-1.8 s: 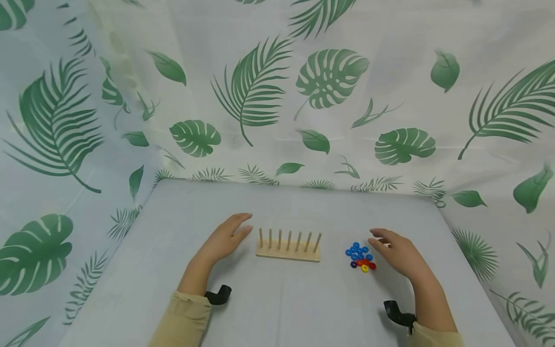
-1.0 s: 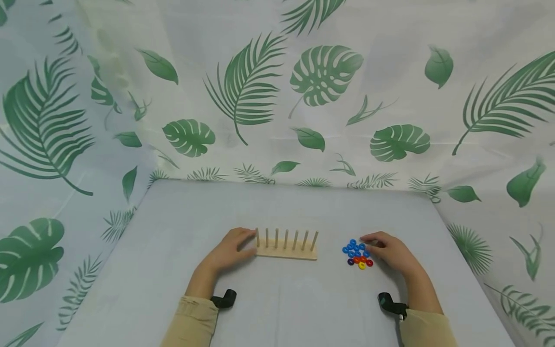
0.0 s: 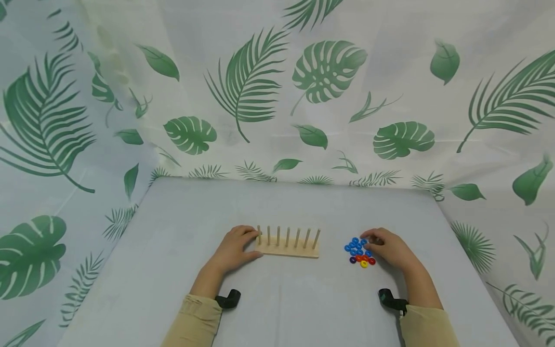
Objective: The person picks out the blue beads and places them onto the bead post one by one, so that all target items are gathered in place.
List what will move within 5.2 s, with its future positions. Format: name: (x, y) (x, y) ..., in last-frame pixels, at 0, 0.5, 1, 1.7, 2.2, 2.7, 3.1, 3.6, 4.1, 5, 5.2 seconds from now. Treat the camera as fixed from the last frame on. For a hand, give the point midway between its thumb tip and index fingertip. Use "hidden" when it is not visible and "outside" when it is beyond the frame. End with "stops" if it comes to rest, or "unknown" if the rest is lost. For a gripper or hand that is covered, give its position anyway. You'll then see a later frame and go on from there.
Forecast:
blue bead: (363, 242) (365, 240) (352, 225) (327, 224) (320, 228) (316, 235) (315, 241) (314, 245) stops
right hand: (371, 241) (371, 239) (358, 227) (334, 225) (327, 228) (324, 235) (323, 242) (321, 246) (321, 247) (322, 246) (329, 240)

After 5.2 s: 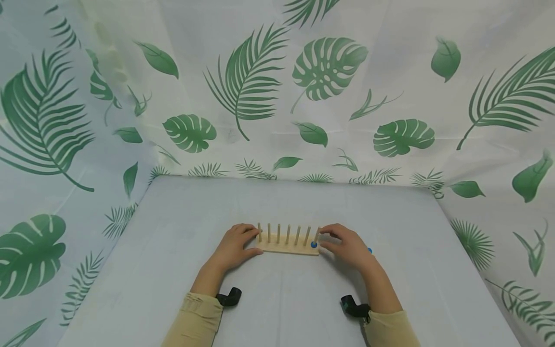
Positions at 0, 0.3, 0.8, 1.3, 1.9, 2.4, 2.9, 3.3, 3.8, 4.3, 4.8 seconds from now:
blue bead: (369, 250) (369, 250) (369, 250) (369, 250) (368, 249) (368, 246) (368, 245) (369, 244) (370, 242) (368, 233) (358, 226)
right hand: (329, 238) (352, 231) (379, 239) (378, 245) (377, 247) (376, 245) (375, 245) (376, 245) (376, 243) (375, 234) (365, 226)

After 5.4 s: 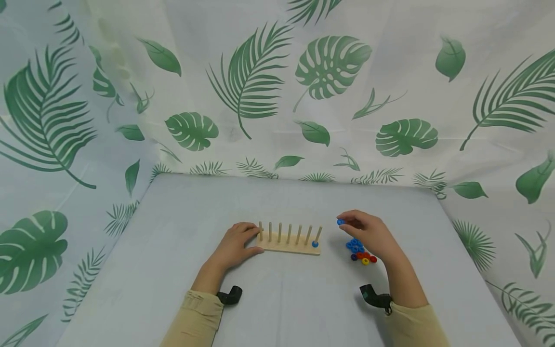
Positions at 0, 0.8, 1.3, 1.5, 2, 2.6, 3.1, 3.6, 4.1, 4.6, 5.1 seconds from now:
blue bead: (341, 222) (323, 224) (319, 231) (318, 234) (316, 241) stops
right hand: (347, 222) (330, 225) (327, 231) (326, 234) (324, 240) (323, 243) (323, 243) (323, 244) (334, 236) (364, 227) (371, 230)

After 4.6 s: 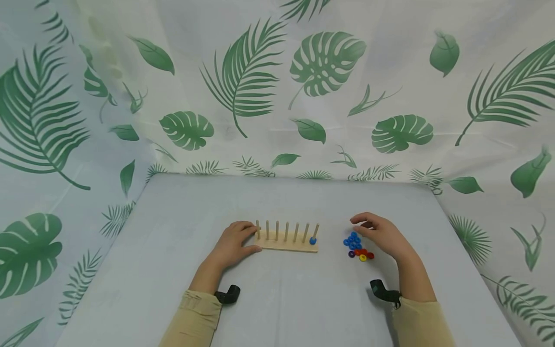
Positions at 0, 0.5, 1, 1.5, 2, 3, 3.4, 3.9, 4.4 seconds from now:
blue bead: (354, 234) (354, 234) (354, 234) (354, 233) (356, 232) (354, 222) (341, 220) (328, 221) (320, 222)
right hand: (361, 224) (368, 226) (365, 230) (364, 233) (364, 232) (361, 224) (347, 221) (334, 221) (328, 221)

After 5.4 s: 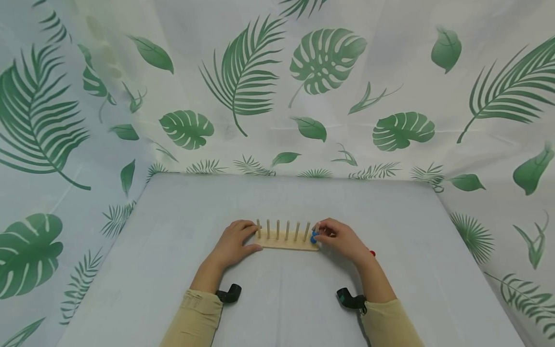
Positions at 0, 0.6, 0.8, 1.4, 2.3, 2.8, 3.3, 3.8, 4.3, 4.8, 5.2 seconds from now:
right hand: (324, 234) (323, 238) (323, 238) (323, 238) (356, 223) (368, 229) (367, 234) stops

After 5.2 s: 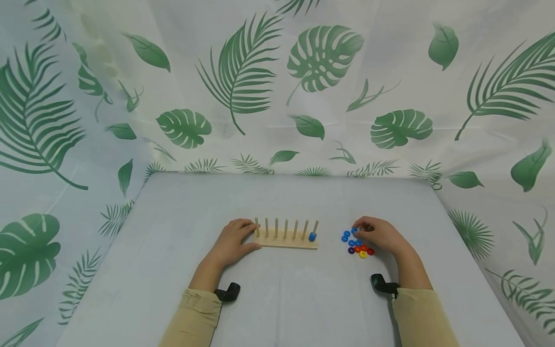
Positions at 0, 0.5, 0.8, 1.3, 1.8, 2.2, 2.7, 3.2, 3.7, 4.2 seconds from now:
blue bead: (355, 230) (356, 226) (355, 220) (348, 216) (338, 216) (329, 217) (320, 219) (316, 224) (314, 231) (313, 233)
right hand: (362, 231) (364, 227) (362, 222) (355, 218) (345, 217) (336, 218) (327, 220) (324, 225) (322, 231) (322, 234)

